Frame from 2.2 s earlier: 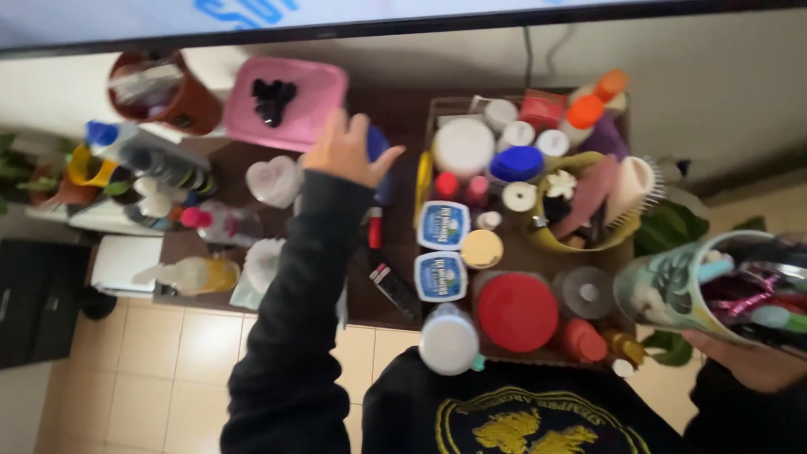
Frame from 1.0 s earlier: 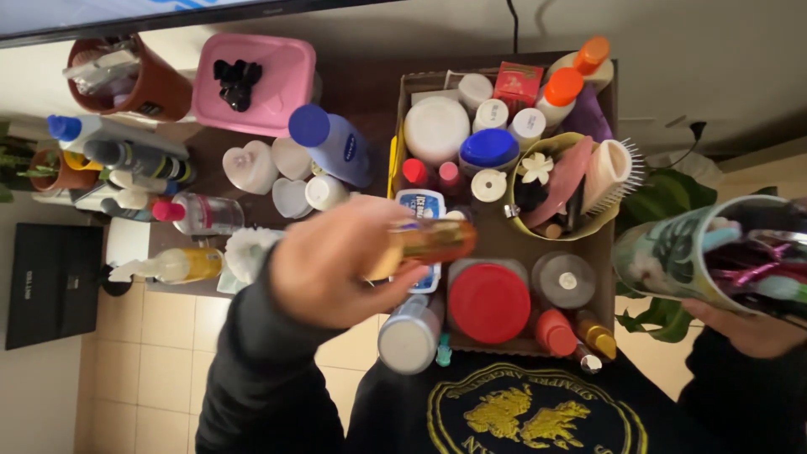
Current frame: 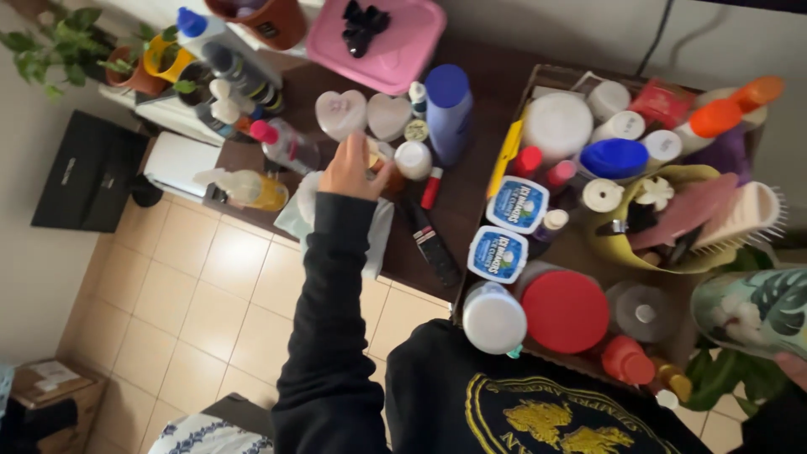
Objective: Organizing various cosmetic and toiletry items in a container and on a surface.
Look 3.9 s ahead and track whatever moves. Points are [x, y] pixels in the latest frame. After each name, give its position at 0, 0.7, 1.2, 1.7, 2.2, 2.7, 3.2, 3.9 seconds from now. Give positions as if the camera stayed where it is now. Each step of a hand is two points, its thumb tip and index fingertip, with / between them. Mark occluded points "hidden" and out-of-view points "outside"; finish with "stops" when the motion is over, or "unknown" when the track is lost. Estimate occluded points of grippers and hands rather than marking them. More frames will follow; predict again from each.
leaf-patterned cup of brushes: [754, 311] [780, 331] [795, 336] [796, 339] [788, 330] [726, 335] [727, 344] [729, 333]
left hand: [390, 163]/[365, 143] [417, 185]/[394, 129] [623, 258]/[625, 254] [623, 247]/[612, 245] [618, 235]/[626, 208] [488, 237]/[492, 231] [488, 249]/[493, 245] [525, 219]/[531, 211]
right hand: [762, 346]/[754, 326] [754, 372]/[770, 326] [761, 380]/outside [767, 381]/outside [763, 376]/outside outside outside [715, 384]/[798, 311]

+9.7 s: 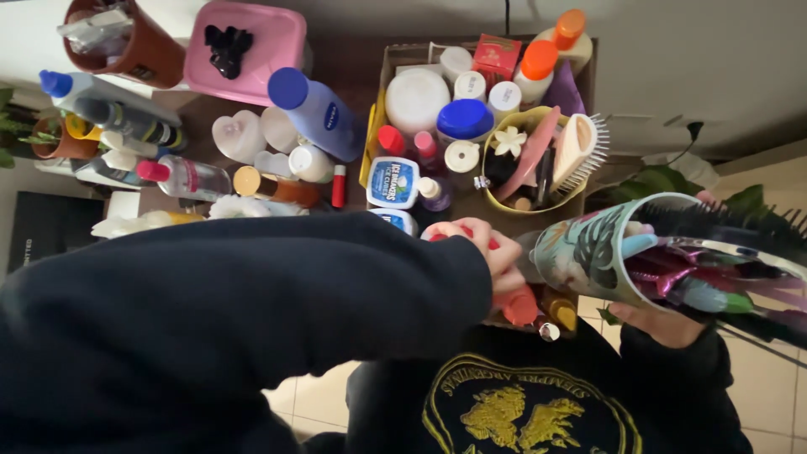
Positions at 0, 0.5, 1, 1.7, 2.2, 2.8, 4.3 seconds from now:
leaf-patterned cup of brushes: hidden hidden [626, 218] [636, 223] [602, 248] [541, 260] [447, 280]
jar with red lid: [469, 242] [522, 238] [324, 218] [363, 268] [329, 258] [317, 263] [317, 263]
teal and white toothbrush: hidden hidden [463, 311] [463, 311] [463, 311] [472, 322] [408, 320]
left hand: [470, 288]/[500, 265] [489, 318]/[514, 285] [246, 344]/[240, 224] [329, 329]/[335, 257] [308, 296]/[283, 242] [470, 325]/[481, 311] [400, 323]/[399, 308]

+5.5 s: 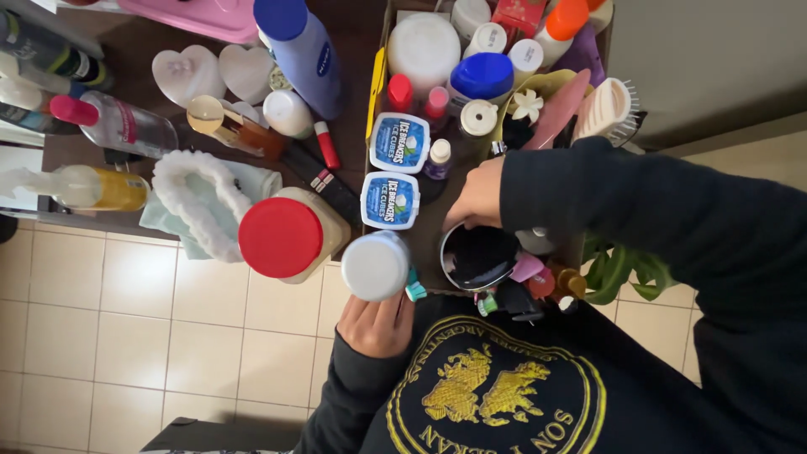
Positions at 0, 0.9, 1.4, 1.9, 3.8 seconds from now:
teal and white toothbrush: [415, 289] [426, 318] [412, 334] [589, 289] outside
left hand: [401, 290]/[401, 272] [404, 305]/[410, 290] [409, 343]/[397, 331] [633, 317]/[625, 283] unknown
right hand: [474, 227]/[449, 233] [484, 225]/[448, 213] [485, 226]/[465, 218] [655, 228]/[621, 188] [656, 5]/[650, 2]

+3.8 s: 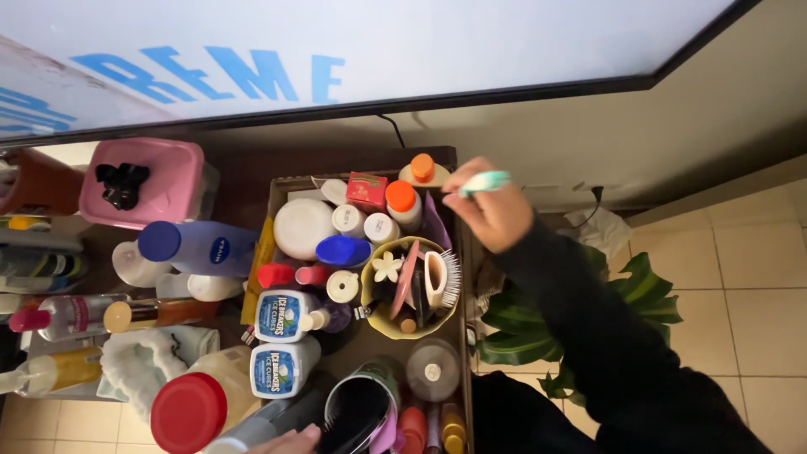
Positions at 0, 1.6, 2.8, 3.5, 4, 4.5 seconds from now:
teal and white toothbrush: [479, 184] [470, 196] [439, 371] [458, 372] [466, 390] [454, 396]
tall spray can with white cap: [271, 429] [271, 429] [271, 429] [271, 429] [264, 446] [256, 436]
right hand: [457, 197]/[459, 189] [462, 212]/[485, 208] [464, 365]/[443, 354] [463, 367]/[438, 343] [466, 378]/[445, 351] [449, 383]/[436, 359]

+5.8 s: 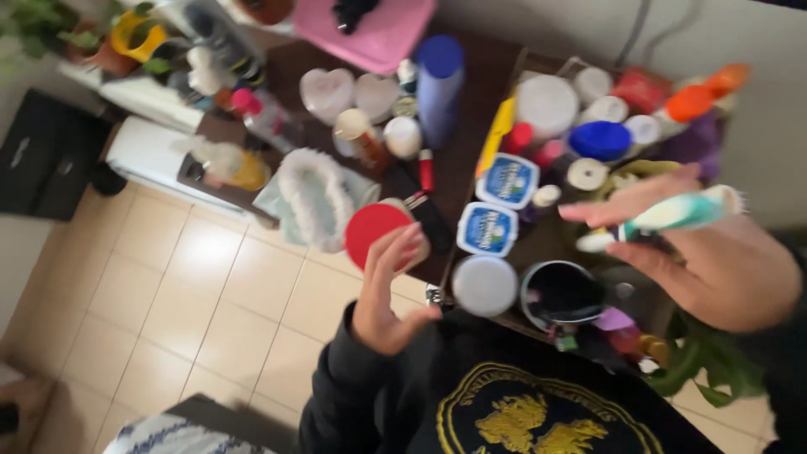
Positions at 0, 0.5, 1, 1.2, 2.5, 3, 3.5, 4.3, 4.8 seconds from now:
teal and white toothbrush: [662, 218] [302, 174] [317, 188] [325, 185] [326, 191] [326, 191] [326, 191] [326, 191] hidden
tall spray can with white cap: [484, 285] [484, 285] [484, 285] [484, 285] [451, 299] [436, 314] [248, 213] [228, 49] outside
left hand: [446, 311]/[410, 233] [327, 236]/[321, 222] [343, 225]/[325, 206] [337, 236]/[314, 213] [481, 317]/[446, 260] [472, 331]/[436, 270] [324, 212]/[241, 175] [293, 68]/[196, 52] [291, 16]/[223, 4]
right hand: [612, 256]/[594, 219] [471, 237]/[443, 173] [679, 270]/[664, 222] [732, 298]/[725, 259] [672, 313]/[658, 277] [489, 248]/[461, 239] [507, 246]/[463, 241] [522, 250]/[461, 232] [505, 241]/[467, 227]

